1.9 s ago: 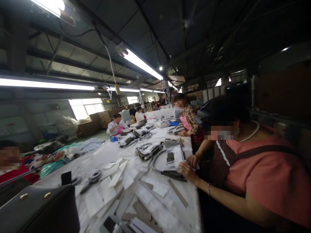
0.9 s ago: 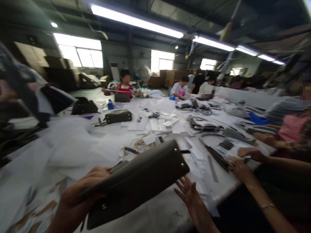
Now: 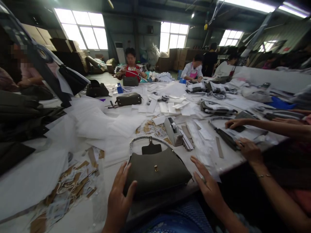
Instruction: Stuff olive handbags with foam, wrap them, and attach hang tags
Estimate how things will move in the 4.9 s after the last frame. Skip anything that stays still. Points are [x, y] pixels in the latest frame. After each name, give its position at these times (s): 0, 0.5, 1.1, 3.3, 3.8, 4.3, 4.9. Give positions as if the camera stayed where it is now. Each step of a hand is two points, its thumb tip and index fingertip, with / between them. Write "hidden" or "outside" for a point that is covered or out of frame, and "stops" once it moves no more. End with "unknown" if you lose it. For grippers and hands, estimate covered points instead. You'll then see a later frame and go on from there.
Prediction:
olive handbag with gold clasp: [157, 171] [155, 172] [154, 171] [157, 140] [158, 140] [149, 171] [153, 175]
thin white foam sheet: hidden hidden hidden [177, 154] [176, 152] [156, 167] [155, 171]
left hand: [135, 180]/[130, 164] [147, 191]/[157, 179] [156, 200]/[160, 178] unknown
right hand: [189, 172]/[187, 159] [173, 183]/[161, 173] [155, 173]/[157, 174] [239, 132]/[237, 135] [187, 148]/[184, 144] [158, 169]/[154, 165] [153, 185]/[144, 169]

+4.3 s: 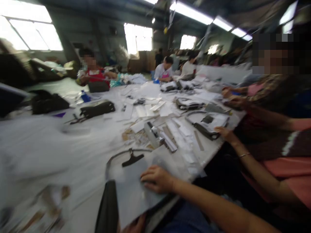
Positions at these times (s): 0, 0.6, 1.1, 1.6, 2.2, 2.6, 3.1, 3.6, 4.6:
olive handbag with gold clasp: [136, 194] [141, 198] [143, 195] [141, 197] [140, 198] [139, 198] [140, 197] stops
thin white foam sheet: [143, 186] [143, 191] [146, 189] [136, 142] [145, 166] [119, 152] [121, 147] [125, 152] [135, 196]
left hand: [151, 207]/[149, 194] [143, 224]/[147, 207] [145, 225]/[147, 207] [150, 220]/[149, 202] [149, 222]/[149, 203] [149, 221]/[149, 202] [149, 221]/[149, 203] [150, 220]/[148, 203] [147, 223]/[148, 206]
right hand: [145, 190]/[140, 186] [141, 217]/[128, 199] [148, 219]/[131, 197] [120, 156]/[107, 151] [143, 183]/[136, 183] [118, 176]/[105, 172] [140, 197]/[146, 198] [145, 160]/[131, 150] [146, 213]/[134, 195]

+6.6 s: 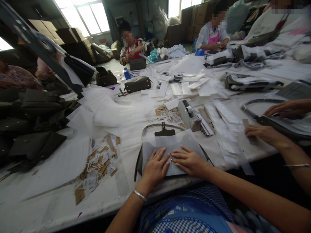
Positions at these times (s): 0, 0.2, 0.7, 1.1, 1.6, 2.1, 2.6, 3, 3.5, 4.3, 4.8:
olive handbag with gold clasp: [170, 157] [170, 157] [170, 158] [169, 151] [165, 145] [165, 145] [166, 146] [168, 153] [170, 157] stops
thin white foam sheet: [170, 152] [170, 152] [169, 155] [168, 150] [166, 146] [167, 148] [167, 152] [171, 159] [174, 159] stops
left hand: [169, 163]/[171, 154] [171, 170]/[172, 154] [167, 168]/[169, 152] [155, 157]/[161, 151] [162, 145]/[159, 143] [160, 145]/[157, 146] [161, 144]/[157, 143] [164, 151]/[167, 147] [169, 171]/[171, 155] [170, 171]/[169, 157] [166, 173]/[175, 168]
right hand: [178, 164]/[170, 161] [180, 168]/[171, 158] [181, 168]/[172, 154] [185, 152]/[176, 146] [173, 142]/[175, 140] [174, 143]/[177, 144] [171, 144]/[176, 143] [173, 148]/[177, 144] [171, 140]/[174, 139] [174, 157]/[166, 158] [174, 160]/[166, 159]

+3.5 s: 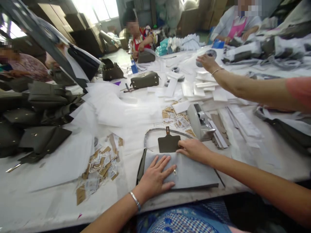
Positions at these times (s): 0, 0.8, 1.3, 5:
left hand: [173, 185]/[176, 167] [174, 185]/[174, 169] [169, 188]/[180, 186] [178, 182]/[181, 177]
right hand: [177, 150]/[181, 148] [179, 171]/[171, 171] [179, 175]/[170, 172] [198, 91]/[201, 79]

